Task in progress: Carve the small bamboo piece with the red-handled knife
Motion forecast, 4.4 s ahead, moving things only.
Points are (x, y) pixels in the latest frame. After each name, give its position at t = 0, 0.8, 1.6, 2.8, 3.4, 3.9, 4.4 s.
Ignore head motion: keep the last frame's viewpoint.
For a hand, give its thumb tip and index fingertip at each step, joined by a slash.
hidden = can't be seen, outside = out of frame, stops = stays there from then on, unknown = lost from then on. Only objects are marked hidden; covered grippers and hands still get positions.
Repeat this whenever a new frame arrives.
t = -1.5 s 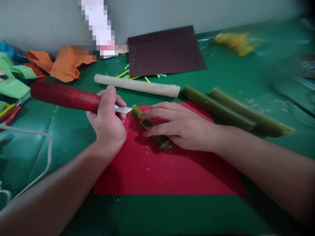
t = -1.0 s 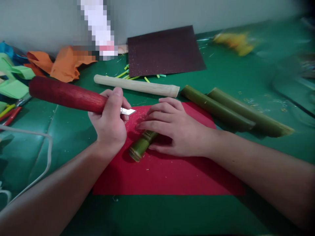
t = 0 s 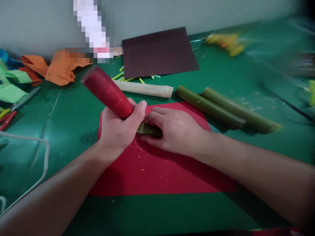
red-handled carving knife: (114, 100) (124, 105) (114, 98) (174, 100) (193, 91) (197, 98) (201, 97)
small green notched bamboo piece: (149, 130) (150, 134) (150, 130) (147, 122) (148, 126) (150, 129) (150, 129)
left hand: (144, 102)/(141, 119) (150, 110)/(142, 127) (144, 102)/(140, 121) (151, 122)/(151, 118) (141, 129)/(139, 123) (143, 134)/(143, 128) (147, 133)/(147, 126)
right hand: (144, 135)/(145, 125) (142, 139)/(144, 130) (145, 137)/(147, 129) (154, 111)/(159, 110) (165, 101)/(173, 90) (155, 108)/(154, 109) (159, 106)/(162, 118)

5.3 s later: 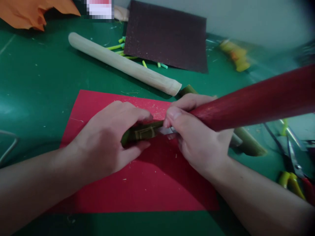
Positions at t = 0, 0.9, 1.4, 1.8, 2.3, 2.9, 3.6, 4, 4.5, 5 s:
red-handled carving knife: (241, 107) (221, 110) (221, 115) (221, 116) (224, 116) (226, 116) (223, 119) (225, 117) (226, 113) (229, 115)
left hand: (147, 139)/(153, 124) (145, 133)/(144, 131) (146, 132)/(142, 130) (144, 130)/(145, 128) (145, 131)/(144, 130) (143, 132)/(143, 128) (144, 132)/(143, 129) stops
right hand: (164, 109)/(171, 126) (159, 108)/(168, 127) (158, 114)/(165, 134) (160, 110)/(163, 129) (158, 114)/(163, 133) (160, 111)/(165, 131) (159, 111)/(166, 130) (159, 111)/(165, 131) (158, 112)/(165, 132) (161, 111)/(165, 131)

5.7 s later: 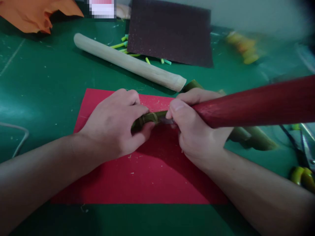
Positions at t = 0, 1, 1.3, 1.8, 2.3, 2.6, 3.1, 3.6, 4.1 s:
red-handled carving knife: (241, 108) (240, 104) (238, 102) (239, 103) (239, 103) (240, 103) (242, 101) (242, 103) (239, 105)
left hand: (151, 120)/(142, 121) (150, 124)/(144, 123) stops
right hand: (169, 102)/(172, 122) (164, 104)/(167, 122) (164, 105)/(170, 121) (164, 104)/(171, 122) (164, 106)/(171, 124) (164, 107)/(170, 124) (165, 101)/(170, 119) (169, 100)/(171, 116) (166, 102)/(171, 118)

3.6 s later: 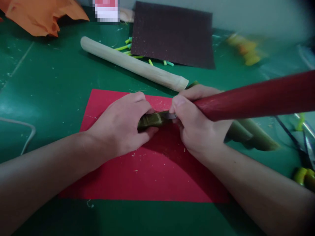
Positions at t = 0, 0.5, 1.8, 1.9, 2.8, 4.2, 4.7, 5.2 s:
red-handled carving knife: (244, 102) (240, 104) (246, 105) (246, 105) (247, 105) (248, 106) stops
right hand: (172, 100)/(175, 115) (169, 102)/(175, 117) (167, 105)/(173, 123) (168, 107)/(173, 125) (169, 103)/(174, 122) (168, 104)/(174, 125) (168, 104)/(173, 122) (168, 104)/(172, 123)

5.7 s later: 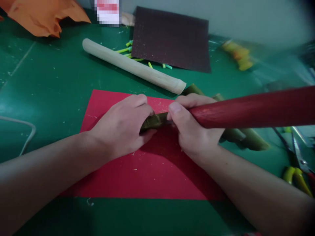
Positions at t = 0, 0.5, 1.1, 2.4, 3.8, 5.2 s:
red-handled carving knife: (241, 112) (238, 110) (237, 108) (235, 104) stops
right hand: (167, 103)/(169, 121) (165, 104)/(170, 120) (167, 106)/(169, 124) (167, 103)/(174, 120) (161, 101)/(175, 116) (169, 101)/(173, 116)

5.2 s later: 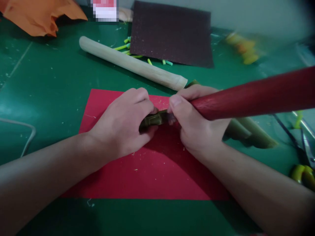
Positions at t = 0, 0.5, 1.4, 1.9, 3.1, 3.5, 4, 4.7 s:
red-handled carving knife: (241, 100) (244, 98) (244, 101) (245, 102) (247, 101) (246, 105) (246, 100) (246, 101)
right hand: (170, 98)/(174, 114) (163, 102)/(175, 120) (170, 99)/(174, 117) (167, 102)/(172, 121) (168, 97)/(174, 113) (166, 101)/(173, 120) (169, 100)/(176, 116) (170, 99)/(176, 115)

